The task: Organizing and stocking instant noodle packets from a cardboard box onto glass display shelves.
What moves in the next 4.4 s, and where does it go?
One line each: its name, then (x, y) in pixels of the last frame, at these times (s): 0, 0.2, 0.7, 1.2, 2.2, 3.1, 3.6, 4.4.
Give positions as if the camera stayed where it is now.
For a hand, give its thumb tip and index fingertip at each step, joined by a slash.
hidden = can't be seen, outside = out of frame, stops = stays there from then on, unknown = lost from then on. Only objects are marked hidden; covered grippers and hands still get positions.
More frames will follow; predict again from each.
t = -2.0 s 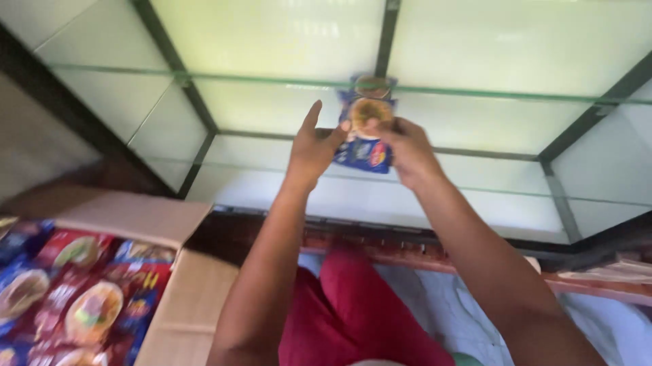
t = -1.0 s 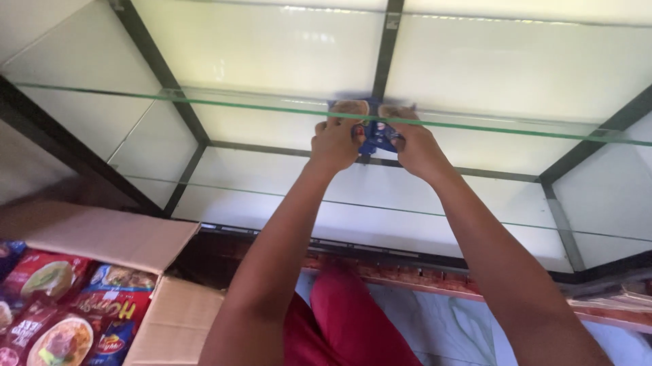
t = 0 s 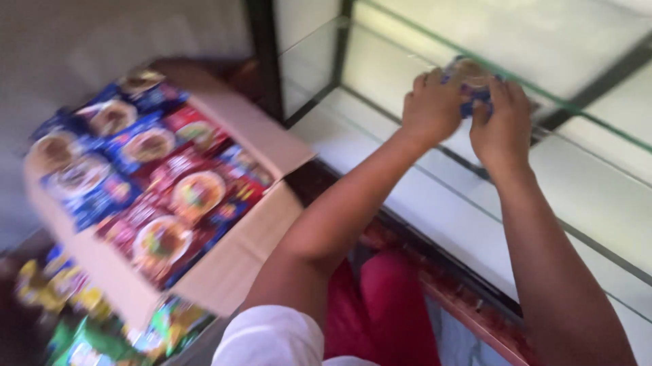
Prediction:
blue noodle packet: (466, 79) (457, 82) (457, 82) (457, 82) (457, 82) (440, 83) (436, 64) (427, 65)
blue noodle packet: (499, 100) (501, 107) (501, 107) (501, 107) (501, 107) (492, 111) (483, 95) (471, 88)
dark red spicy beef noodle packet: (191, 186) (191, 186) (192, 174) (243, 149) (473, 142) (537, 136) (527, 115) (511, 121)
left hand: (454, 103)/(456, 69) (371, 122)/(375, 90) (170, 200)/(151, 168) (234, 157)/(220, 140) (482, 99)/(471, 106) (506, 112)/(496, 88) (478, 104)/(490, 78) (231, 167)/(227, 148)
right hand: (480, 105)/(494, 80) (384, 112)/(374, 85) (186, 186)/(188, 158) (261, 165)/(262, 130) (490, 148)/(497, 138) (527, 158)/(546, 131) (512, 136)/(530, 111) (274, 176)/(269, 163)

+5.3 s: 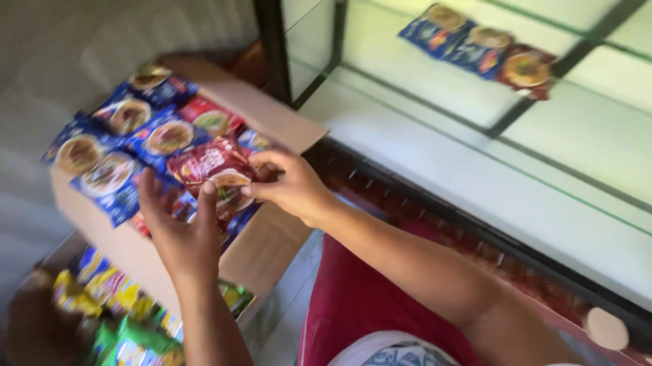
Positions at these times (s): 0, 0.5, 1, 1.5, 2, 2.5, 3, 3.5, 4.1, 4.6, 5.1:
dark red spicy beef noodle packet: (216, 175) (379, 130) (477, 125) (543, 54) (542, 52) (530, 45) stops
blue noodle packet: (224, 189) (224, 189) (224, 189) (224, 189) (224, 189) (224, 189) (224, 179) (233, 163) (324, 131) (433, 41) (498, 14)
left hand: (207, 186)/(150, 169) (389, 138)/(372, 105) (476, 133)/(465, 118) (548, 44)/(537, 51) (491, 63)/(507, 40) (427, 81)/(430, 64) (205, 188)/(181, 178) (233, 179)/(207, 160) (310, 95)/(310, 91) (427, 42)/(405, 39) (478, 13)/(474, 8)
right hand: (244, 193)/(244, 164) (406, 112)/(396, 108) (525, 94)/(518, 92) (560, 75)/(580, 62) (555, 59)/(556, 69) (472, 65)/(477, 54) (236, 198)/(233, 160) (243, 174)/(244, 141) (332, 94)/(325, 95) (445, 51)/(469, 27) (495, 29)/(504, 17)

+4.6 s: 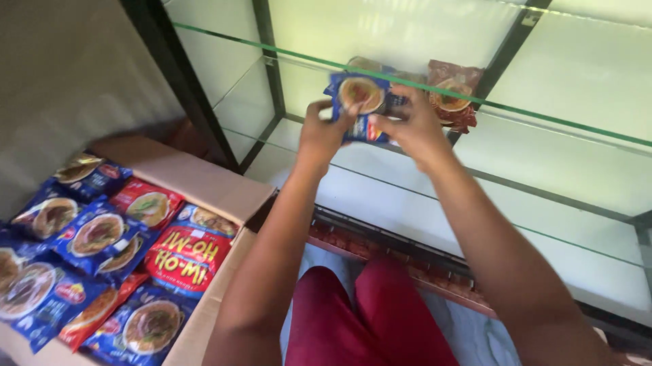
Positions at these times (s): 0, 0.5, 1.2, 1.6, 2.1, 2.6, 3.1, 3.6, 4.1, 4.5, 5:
blue noodle packet: (362, 105) (418, 71) (413, 72) (407, 68) stops
blue noodle packet: (96, 236) (96, 236) (96, 236) (96, 236) (120, 213) (215, 179) (322, 145) (311, 148) (319, 154) (338, 131) (358, 67)
left hand: (355, 109)/(336, 105) (400, 72)/(396, 67) (367, 93)/(368, 87) (149, 211)/(141, 205) (111, 245)/(87, 228) (208, 210)/(180, 183) (302, 204)/(294, 180) (285, 173)/(281, 170) (273, 159)/(274, 156) (268, 126)/(268, 134) (353, 69)/(343, 35)
right hand: (372, 117)/(391, 91) (418, 84)/(424, 73) (390, 87)/(397, 82) (204, 193)/(198, 180) (127, 233)/(124, 214) (237, 199)/(242, 176) (333, 119)/(337, 118) (341, 131)/(343, 129) (346, 132)/(343, 132) (361, 129)/(359, 127) (380, 104)/(395, 51)

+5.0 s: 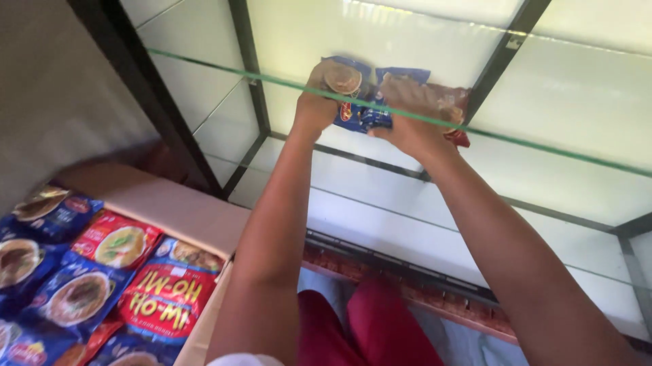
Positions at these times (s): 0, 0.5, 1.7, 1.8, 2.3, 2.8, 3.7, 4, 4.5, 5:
blue noodle packet: (15, 344) hidden outside (0, 331) (93, 285) (230, 203) (324, 184) (372, 139) (411, 77) (409, 83)
left hand: (340, 93)/(328, 60) (353, 83)/(360, 64) outside outside (68, 321)/(37, 293) (186, 213)/(196, 207) (325, 142)/(315, 151) (303, 117)/(295, 121) (382, 81)/(379, 60) (372, 87)/(378, 60)
right hand: (369, 131)/(383, 79) (374, 133)/(387, 84) (46, 347)/(9, 314) (47, 361)/(1, 323) (88, 292)/(77, 229) (256, 190)/(260, 186) (340, 186)/(334, 167) (383, 135)/(375, 135) (427, 66)/(439, 73) (430, 69)/(445, 77)

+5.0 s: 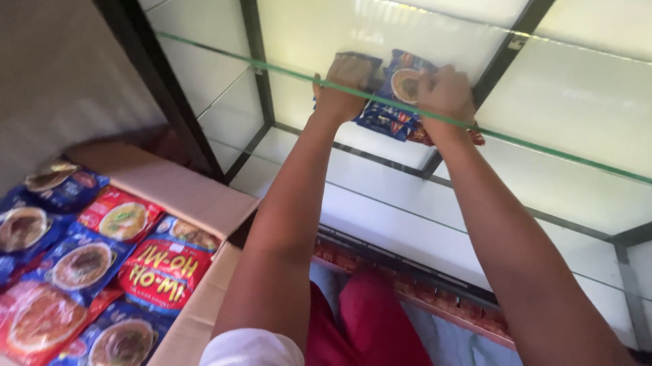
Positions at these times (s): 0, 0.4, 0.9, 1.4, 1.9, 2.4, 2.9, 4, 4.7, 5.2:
dark red spicy beef noodle packet: (467, 130) (467, 130) (467, 130) (467, 130) (467, 130) (467, 130) (467, 130) (448, 110) (421, 96) (343, 74)
blue noodle packet: (406, 85) (407, 72) (401, 80) (401, 80) (401, 80) (401, 80) (401, 80) (401, 80) (386, 71) (306, 50)
blue noodle packet: (80, 267) (80, 267) (73, 263) (66, 258) (165, 207) (271, 158) (341, 62) (356, 56) (335, 51) (262, 32)
left hand: (368, 88)/(374, 62) (322, 113)/(336, 95) (70, 233)/(58, 233) (22, 255)/(13, 247) (126, 212)/(146, 206) (256, 163)/(258, 155) (334, 64)/(321, 59) (357, 58)/(342, 36) (378, 82)/(349, 43) (297, 57)/(267, 24)
right hand: (423, 74)/(438, 82) (368, 93)/(373, 98) (116, 260)/(113, 241) (92, 258)/(43, 262) (194, 169)/(184, 159) (279, 134)/(281, 124) (347, 92)/(353, 77) (480, 84)/(489, 88) (418, 99)/(421, 94) (338, 82)/(345, 78)

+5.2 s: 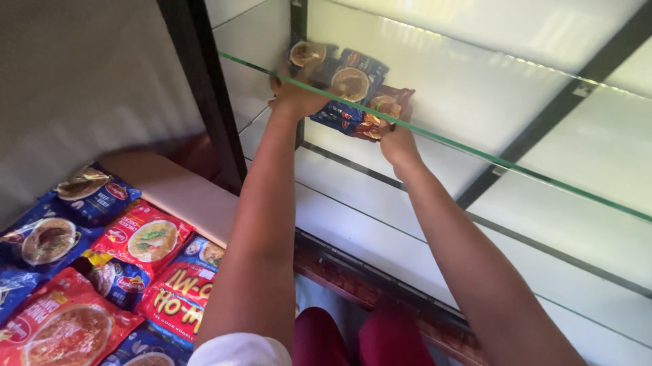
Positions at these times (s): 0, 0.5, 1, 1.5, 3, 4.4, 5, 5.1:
blue noodle packet: (351, 83) (352, 83) (343, 86) (343, 86) (343, 86) (367, 77) (338, 87) (338, 87)
blue noodle packet: (309, 63) (306, 66) (287, 89) (287, 89) (287, 89) (326, 61) (284, 86) (284, 86)
bright red chicken noodle packet: (147, 238) (147, 238) (147, 238) (141, 221) (348, 168) (422, 129) stops
left hand: (345, 93)/(316, 56) (340, 94)/(311, 56) (212, 178)/(206, 165) (150, 234)/(110, 224) (313, 167)/(300, 158) (350, 65)/(346, 50) (268, 127)/(254, 103) (199, 176)/(185, 142)
right hand: (382, 119)/(388, 114) (378, 122)/(408, 104) (235, 204)/(227, 178) (160, 252)/(150, 231) (353, 167)/(363, 163) (342, 116)/(351, 74) (289, 142)/(291, 112) (248, 169)/(245, 152)

